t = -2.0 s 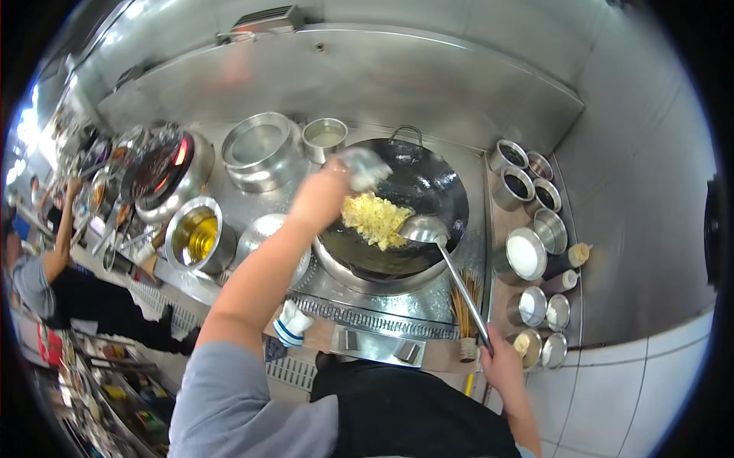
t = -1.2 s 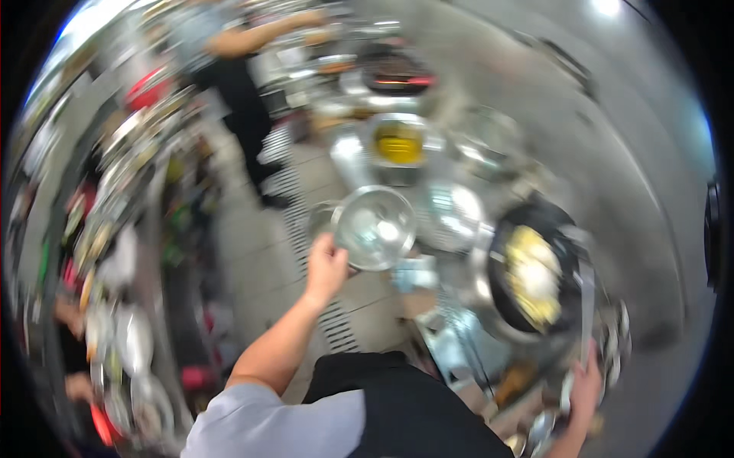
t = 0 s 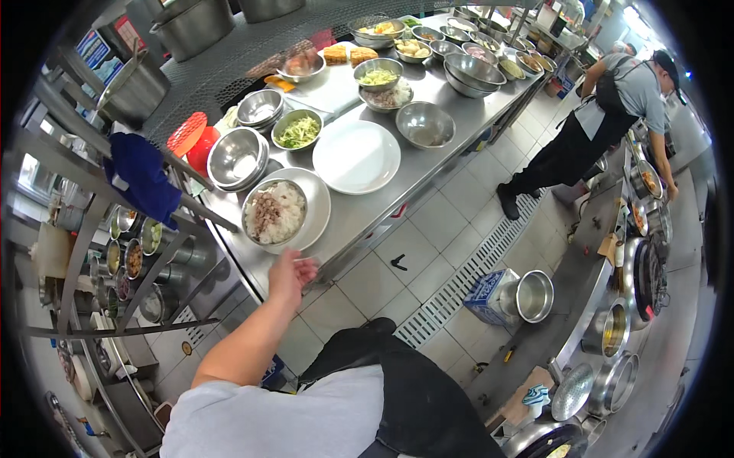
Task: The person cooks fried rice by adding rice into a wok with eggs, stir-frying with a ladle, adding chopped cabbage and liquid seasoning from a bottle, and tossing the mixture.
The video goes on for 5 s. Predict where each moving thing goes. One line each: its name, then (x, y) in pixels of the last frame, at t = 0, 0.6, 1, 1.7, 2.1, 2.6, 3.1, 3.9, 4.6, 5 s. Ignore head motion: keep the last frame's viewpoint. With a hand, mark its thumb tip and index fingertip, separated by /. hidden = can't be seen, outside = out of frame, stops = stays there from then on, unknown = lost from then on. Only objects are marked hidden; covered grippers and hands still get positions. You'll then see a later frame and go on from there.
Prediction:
small steel bowl: (274, 212) (342, 210) (581, 349) outside outside (619, 440) (502, 187) (419, 122) stops
cooked white rice with meat bits: (275, 213) (343, 213) (581, 348) outside outside stops
small black V-shaped clip: (398, 263) (398, 263) (398, 263) (398, 263) (398, 263) (398, 263) (398, 263) (398, 263) (398, 263) (417, 278)
left hand: (292, 248)/(304, 254) (318, 235)/(321, 230) (568, 343)/(572, 342) outside outside (620, 430)/(623, 426) (485, 200)/(489, 201) (409, 280)/(408, 282) (392, 275)/(390, 267) (413, 293)/(411, 287)
right hand: (508, 418)/(523, 422) outside outside outside outside outside outside outside (443, 420)/(448, 417) (423, 409)/(425, 406)

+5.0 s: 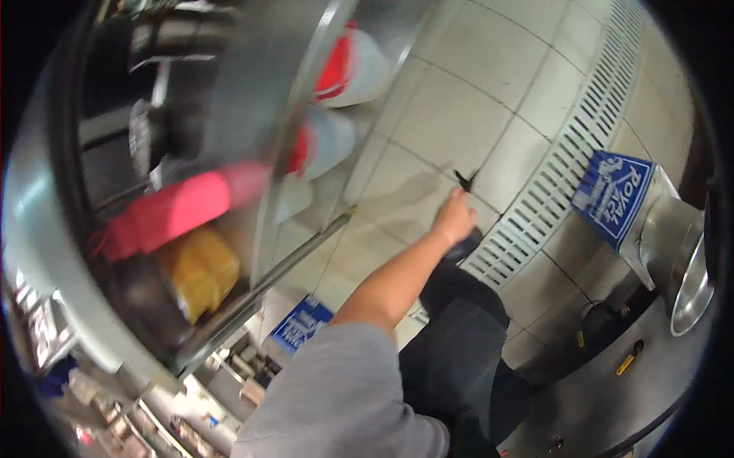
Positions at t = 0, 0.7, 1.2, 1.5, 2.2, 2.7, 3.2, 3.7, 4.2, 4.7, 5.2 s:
left hand: (466, 208)/(461, 195) (261, 352)/(223, 322) unknown
right hand: (480, 412)/(486, 403) outside outside unknown

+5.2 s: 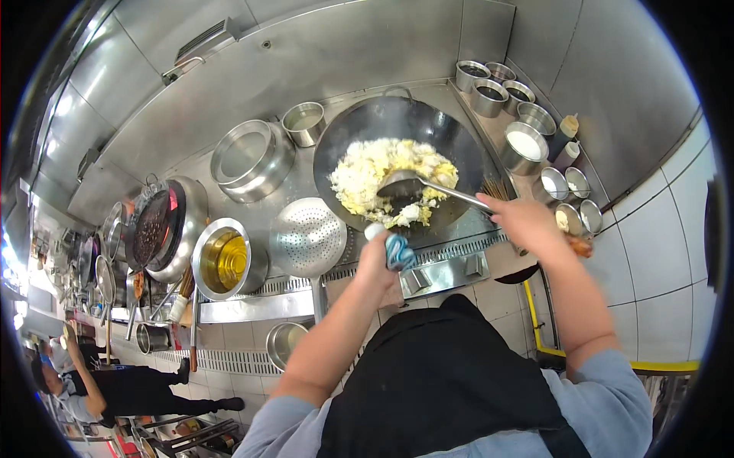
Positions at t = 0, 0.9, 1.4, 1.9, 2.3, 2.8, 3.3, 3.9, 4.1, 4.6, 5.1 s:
steel ladle with wooden handle: (443, 189) (434, 179) (433, 194) (435, 182) (431, 174) (423, 135) (412, 107) (406, 119) (439, 97) (430, 111) (407, 90)
black wok: (398, 167) (399, 161) (389, 181) (385, 178) (389, 173) (384, 141) (384, 141) (392, 144) stops
cooked white rice with meat bits: (390, 174) (396, 156) (384, 146) (381, 151) (384, 128) (380, 143) (380, 146) (384, 142) (373, 139) (392, 145) (390, 145)
blue and white striped cloth: (397, 251) (400, 247) (394, 285) (396, 289) (398, 280) (396, 256) (393, 262) (428, 213) (411, 226) (410, 267) (413, 230)
left hand: (384, 229)/(394, 235) (391, 229)/(399, 235) (389, 265)/(395, 267) (387, 255)/(393, 255) (391, 254)/(396, 256) (393, 225)/(401, 239) (372, 233)/(395, 242) (413, 201)/(413, 201) (395, 204)/(405, 212) (391, 238)/(406, 243) (383, 209)/(409, 214)
right hand: (502, 223)/(485, 201) (485, 218)/(472, 195) (484, 236)/(472, 212) (500, 218)/(485, 192) (473, 229)/(468, 201) (421, 77)/(439, 94) (385, 44)/(406, 53) (393, 77)/(408, 88) (456, 29)/(472, 44) (430, 55)/(442, 66) (398, 27)/(414, 39)

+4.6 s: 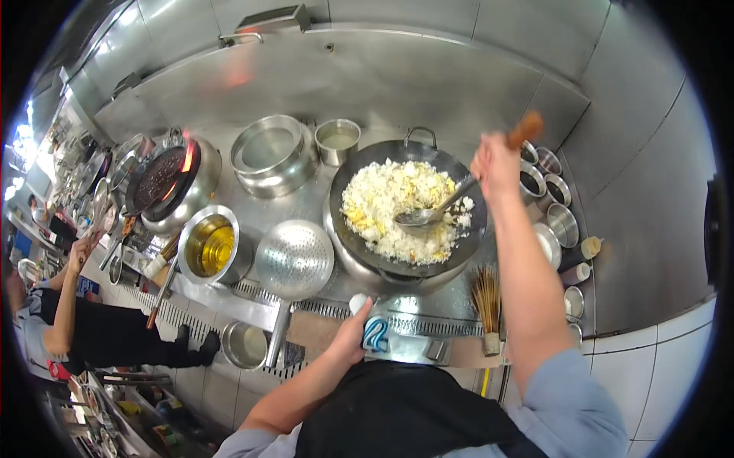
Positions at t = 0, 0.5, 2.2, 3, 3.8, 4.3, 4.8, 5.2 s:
steel ladle with wooden handle: (456, 196) (439, 175) (409, 150) (435, 196) (453, 167) (430, 193) (442, 192) (442, 217)
black wok: (407, 208) (407, 208) (393, 205) (402, 204) (402, 204) (399, 228) (389, 259) (390, 267)
cooked white rice with meat bits: (405, 210) (400, 218) (390, 209) (405, 207) (399, 208) (400, 219) (393, 251) (397, 246)
blue and white striped cloth: (374, 332) (391, 300) (396, 287) (399, 289) (391, 284) (398, 316) (370, 366) (362, 362)
left hand: (367, 298)/(380, 308) (371, 269)/(394, 282) (386, 267)/(388, 269) (390, 267)/(393, 272) (385, 260)/(387, 265) (389, 300)/(394, 295) (376, 330)/(381, 330) (366, 323)/(372, 328)
right hand: (483, 134)/(490, 152) (459, 97)/(472, 119) (424, 102)/(436, 116) (453, 139)/(466, 159) (483, 92)/(491, 108) (454, 115)/(461, 123) (485, 93)/(490, 112) (471, 130)/(485, 164)

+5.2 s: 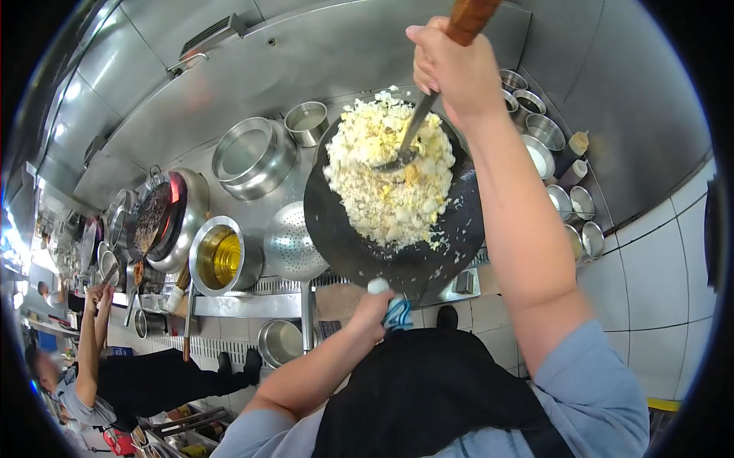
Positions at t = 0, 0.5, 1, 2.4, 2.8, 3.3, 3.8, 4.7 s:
steel ladle with wooden handle: (417, 120) (414, 145) (404, 151) (387, 132) (389, 124) (386, 88) (379, 110) (378, 132)
black wok: (393, 204) (389, 174) (382, 165) (376, 144) (376, 144) (370, 147) (384, 140) (386, 144)
cooked white rice with meat bits: (390, 174) (391, 173) (384, 180) (367, 145) (371, 149) (367, 149) (371, 142) (372, 148)
blue and white striped cloth: (397, 313) (401, 259) (392, 242) (400, 291) (407, 228) (405, 226) (410, 222) (409, 221)
left hand: (389, 272)/(396, 275) (386, 234)/(397, 239) (382, 224)/(394, 230) (394, 259)/(403, 270) (389, 208)/(406, 217) (391, 211)/(392, 211) stops
right hand: (413, 37)/(437, 61) (395, 53)/(416, 72) (396, 44)/(406, 51) (398, 75)/(413, 88) (380, 65)/(391, 74) (397, 25)/(405, 36) (355, 65)/(371, 72) (358, 87)/(374, 94)

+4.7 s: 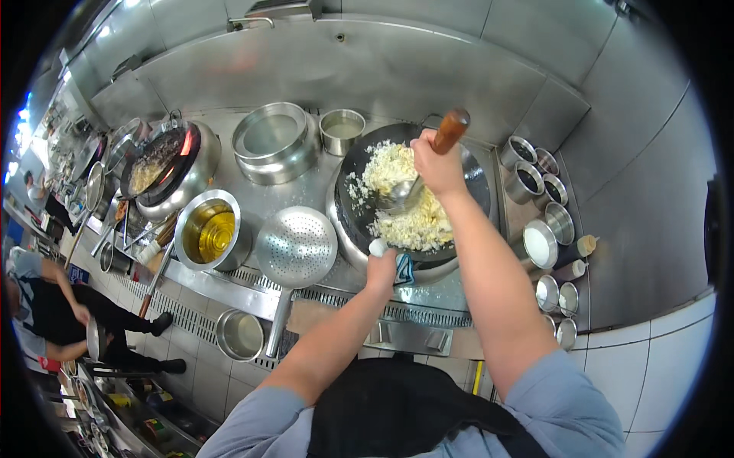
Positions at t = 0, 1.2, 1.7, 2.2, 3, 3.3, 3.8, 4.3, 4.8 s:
steel ladle with wooden handle: (415, 187) (491, 213) (464, 198) (473, 164) (448, 198) (471, 207) (464, 191) (476, 185) (455, 176)
right hand: (413, 135)/(426, 149) (527, 163)/(534, 187) (514, 153)/(517, 170) (516, 124)/(520, 141) (470, 161)/(475, 178) (508, 163)/(514, 182) (504, 131)/(511, 149) (521, 145)/(522, 159) (495, 106)/(501, 120)

